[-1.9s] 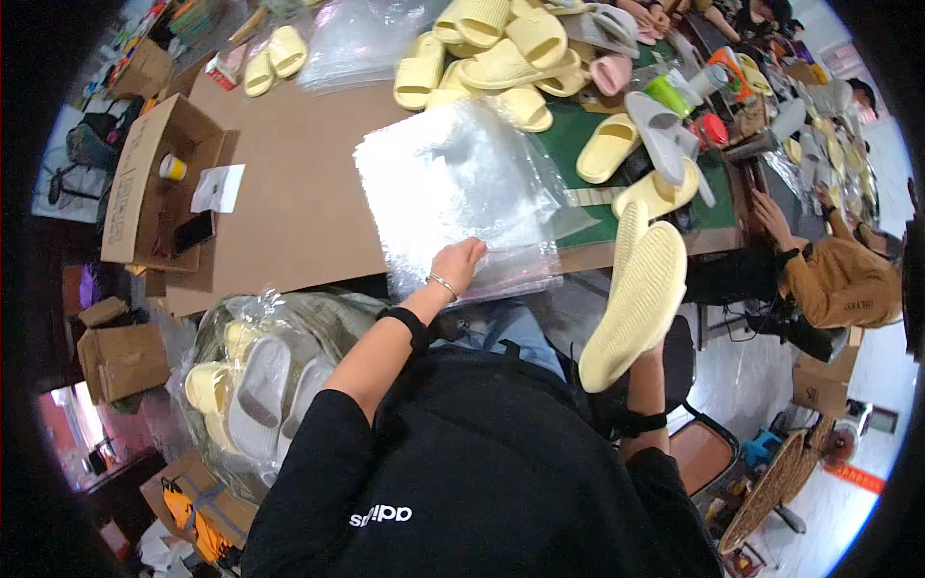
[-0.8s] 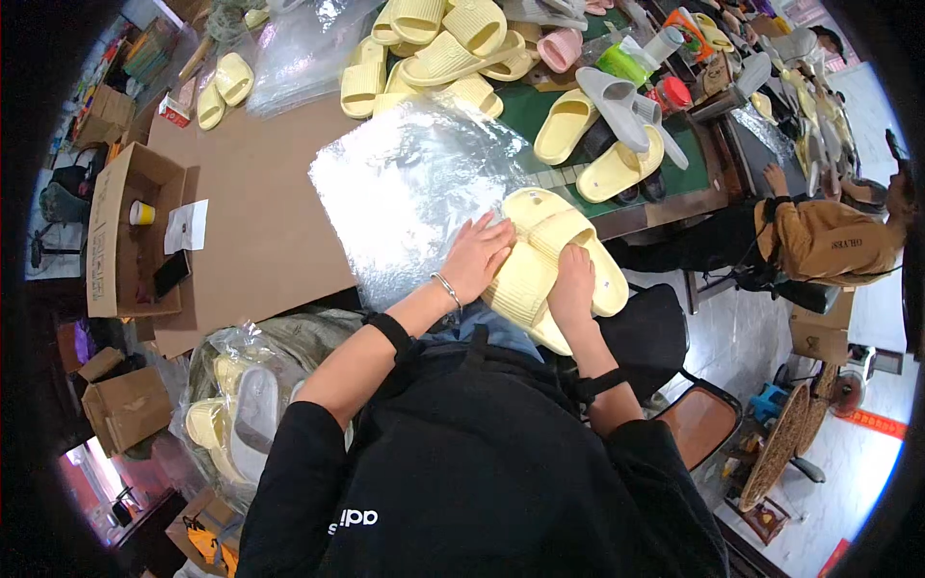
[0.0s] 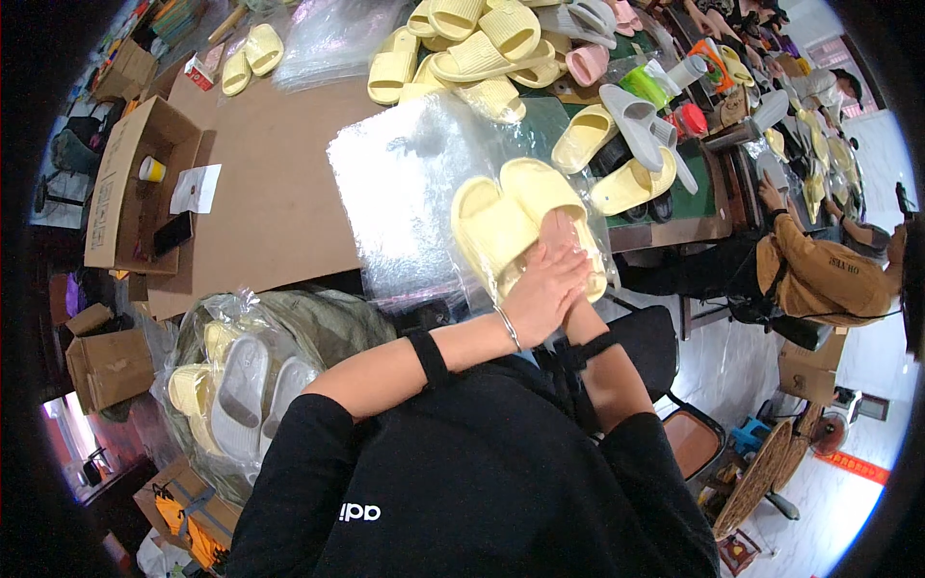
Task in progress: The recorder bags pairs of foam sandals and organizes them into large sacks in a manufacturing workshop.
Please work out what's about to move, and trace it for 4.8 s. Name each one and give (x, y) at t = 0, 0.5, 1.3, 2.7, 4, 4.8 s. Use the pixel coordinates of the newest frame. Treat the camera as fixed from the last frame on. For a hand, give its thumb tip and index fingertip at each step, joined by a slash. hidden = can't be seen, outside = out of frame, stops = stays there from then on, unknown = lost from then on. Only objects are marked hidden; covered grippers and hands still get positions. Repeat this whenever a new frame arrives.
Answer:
pair of yellow foam sandals: (526, 228) (472, 168) (462, 177) (274, 191) (267, 202) (267, 202)
clear plastic bag: (520, 214) (473, 182) (465, 196) (280, 198) (277, 212) (277, 212)
pair of gray foam sandals: (640, 129) (640, 129) (640, 129) (651, 122) (602, 204) (564, 266)
left hand: (579, 287)/(588, 261) (511, 260)/(503, 222) (446, 234)/(431, 234) (276, 235)/(249, 230) (460, 236)/(457, 224) (489, 244)/(497, 221)
right hand: (539, 239)/(549, 222) (481, 191)/(498, 163) (492, 214)/(498, 226) (672, 158)/(681, 157) (637, 227)/(638, 217) (569, 273)/(573, 270)

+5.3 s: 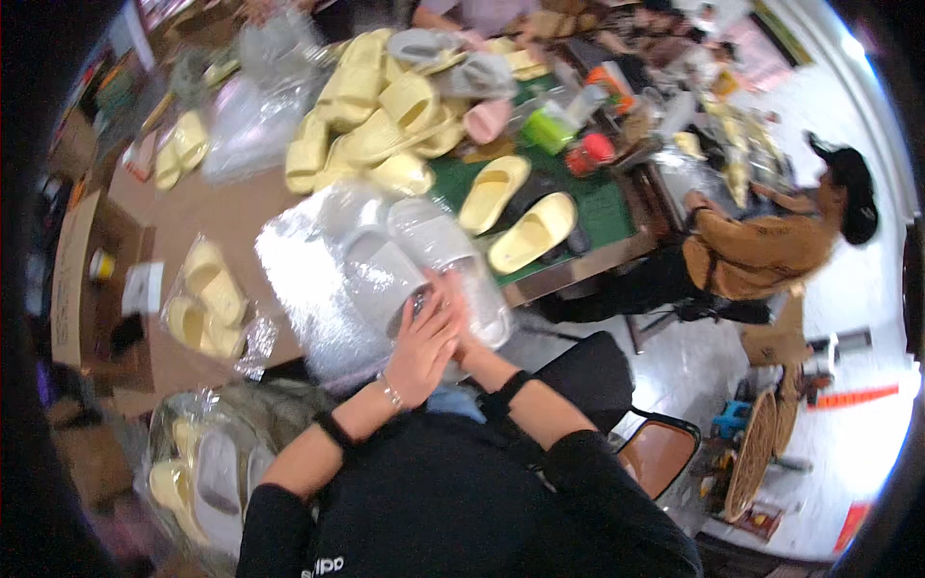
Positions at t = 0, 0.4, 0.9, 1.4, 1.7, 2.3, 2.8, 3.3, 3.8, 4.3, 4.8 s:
pair of gray foam sandals: (422, 275) (411, 237) (404, 268) (388, 283) (385, 283) (386, 280) (386, 276) (386, 262) (204, 237) (192, 301) (201, 289)
clear plastic bag: (412, 267) (407, 245) (406, 281) (385, 292) (384, 291) (384, 289) (385, 287) (397, 272) (219, 257) (204, 310) (217, 303)
left hand: (451, 342)/(464, 312) (439, 379)/(444, 332) (367, 325)/(374, 318) (359, 334)/(365, 336) (371, 352)/(365, 350) (382, 355)/(378, 360) (381, 340)/(387, 338) (411, 346)/(415, 322) (243, 321)/(238, 282) (229, 347)/(233, 343) (339, 345)/(315, 311)
right hand: (435, 294)/(433, 272) (413, 253)/(422, 226) (387, 272)/(413, 236) (408, 369)/(395, 319) (419, 352)/(395, 319) (417, 354)/(408, 315) (424, 341)/(424, 313) (447, 333)/(442, 307) (383, 349)/(370, 323) (440, 306)/(451, 325) (523, 239)/(537, 238)

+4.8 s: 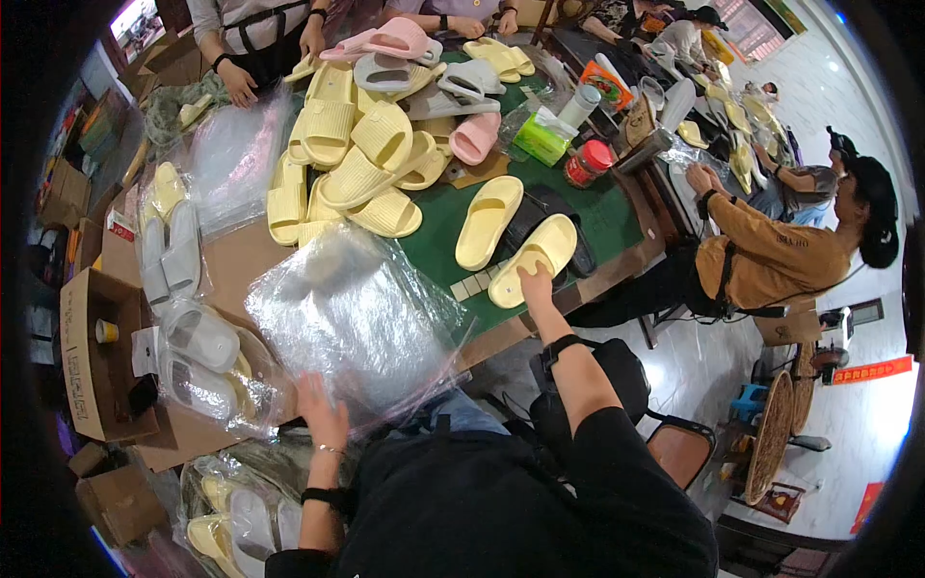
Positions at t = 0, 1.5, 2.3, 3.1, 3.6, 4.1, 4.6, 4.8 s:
pair of yellow foam sandals: (513, 243) (507, 311) (535, 355) (580, 372) (557, 394) (560, 386) (543, 384) (481, 399)
left hand: (344, 400)/(314, 372) (386, 401)/(355, 363) (417, 402)/(404, 364) (408, 389)/(402, 360) (395, 384)/(392, 358) (390, 372)/(386, 355) (396, 370)/(390, 351) (397, 369)/(392, 349)
right hand: (519, 266)/(534, 261) (509, 317)/(514, 299) (529, 345)/(533, 341) (591, 359)/(571, 351) (572, 374)/(568, 354) (585, 361)/(572, 348) (543, 364)/(525, 352) (495, 376)/(485, 362)

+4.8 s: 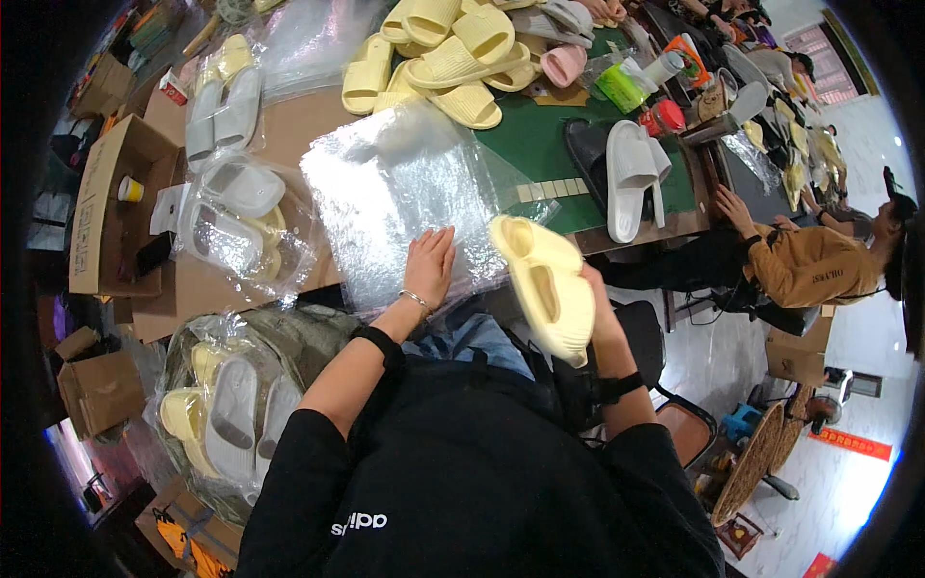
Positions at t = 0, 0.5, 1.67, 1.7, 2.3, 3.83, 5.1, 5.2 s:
pair of yellow foam sandals: (546, 286) (534, 291) (382, 183) (379, 186) (378, 192) (364, 213) (360, 144) (349, 115)
clear plastic bag: (419, 202) (439, 215) (402, 203) (399, 203) (396, 213) (383, 228) (375, 176) (364, 148)
pair of light gray foam sandals: (634, 175) (634, 175) (634, 175) (634, 175) (639, 172) (557, 180) (545, 207) (547, 204)
left hand: (451, 250)/(450, 229) (487, 276)/(494, 251) (420, 277)/(408, 247) (420, 283)/(403, 252) (371, 239)/(349, 260) (325, 281)/(325, 283) (332, 196)/(339, 192) (316, 164)/(322, 161)
right hand: (560, 272)/(550, 257) (522, 287)/(525, 278) (430, 256)/(427, 229) (442, 274)/(436, 248) (612, 226)/(619, 220) (543, 197)/(534, 185) (539, 217)/(549, 207) (541, 216)/(551, 203)

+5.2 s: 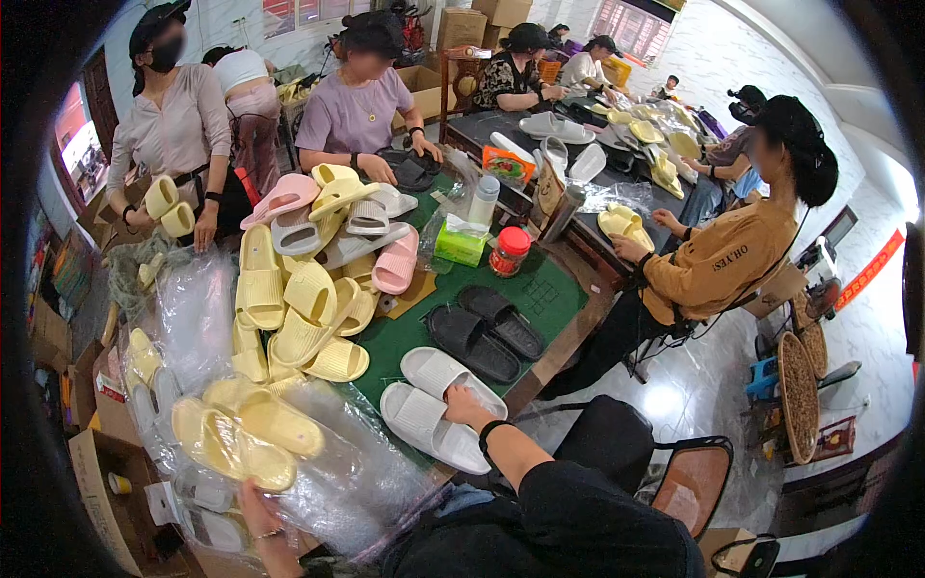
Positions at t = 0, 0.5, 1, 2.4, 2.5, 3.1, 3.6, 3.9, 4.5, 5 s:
pair of yellow foam sandals: (249, 432) (216, 434) (214, 419) stops
clear plastic bag: (275, 451) (226, 440) (218, 433) (218, 433) (218, 433) (218, 433) (218, 433) (218, 433) hidden hidden
pair of light gray foam sandals: (442, 407) (444, 405) (440, 405) (481, 529) (476, 532) (469, 496) (408, 476) (362, 462) (238, 493) (205, 472)
clear plastic bag: hidden (342, 461) (342, 461) (354, 463) (358, 465) (371, 470) (393, 469) (361, 480) (252, 486) (213, 478)
left hand: (250, 478)/(252, 470) (214, 441)/(221, 434) (387, 507)/(354, 482) (407, 484)/(403, 465) (412, 484)/(408, 465) (427, 490)/(428, 469) (472, 523)/(473, 497) (452, 546)/(435, 513) (303, 521)/(309, 511) (223, 493)/(235, 486)
right hand: (448, 410)/(451, 393) (451, 413)/(457, 396) (466, 406)/(459, 395) (508, 509)/(504, 502) (497, 512)/(496, 507) (492, 480)/(485, 472) (437, 460)/(434, 448) (395, 449)/(389, 437) (262, 464)/(245, 451) (429, 433)/(429, 423)

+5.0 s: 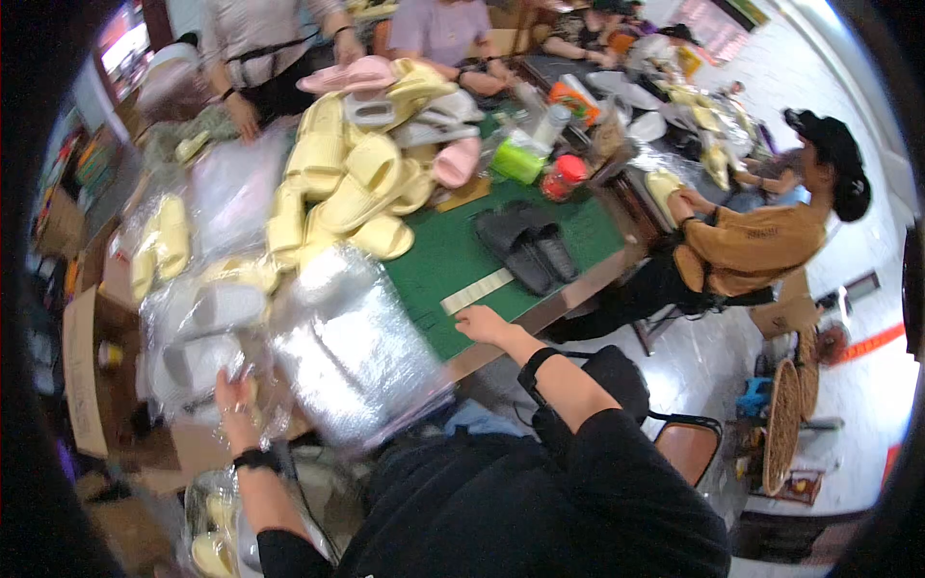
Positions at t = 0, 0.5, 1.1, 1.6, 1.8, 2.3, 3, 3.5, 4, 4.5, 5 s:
pair of black foam sandals: (526, 246) (520, 249) (473, 265) (475, 304) (515, 331) (517, 408) (483, 432) (480, 405) (461, 393) (424, 353) (393, 341)
clear plastic bag: (354, 344) (354, 344) (354, 344) (354, 344) (354, 344) (352, 349) (356, 345) (361, 347) (367, 346) (388, 333) (392, 325)
left hand: (218, 369)/(232, 363) (378, 418)/(346, 380) (398, 422)/(375, 380) (385, 421)/(376, 393) (388, 391)/(380, 376) (390, 417)/(399, 380) (402, 381)/(404, 372) (414, 392)/(413, 375) (446, 393)/(444, 367) (484, 400)/(480, 372) (379, 376)/(346, 381)
right hand: (453, 328)/(454, 320) (530, 270)/(537, 261) (471, 284)/(474, 273) (480, 310)/(481, 309) (531, 339)/(529, 336) (532, 413)/(531, 409) (502, 439)/(500, 438) (481, 409)/(484, 410) (468, 403)/(467, 401) (431, 354)/(430, 345) (408, 341)/(409, 338)

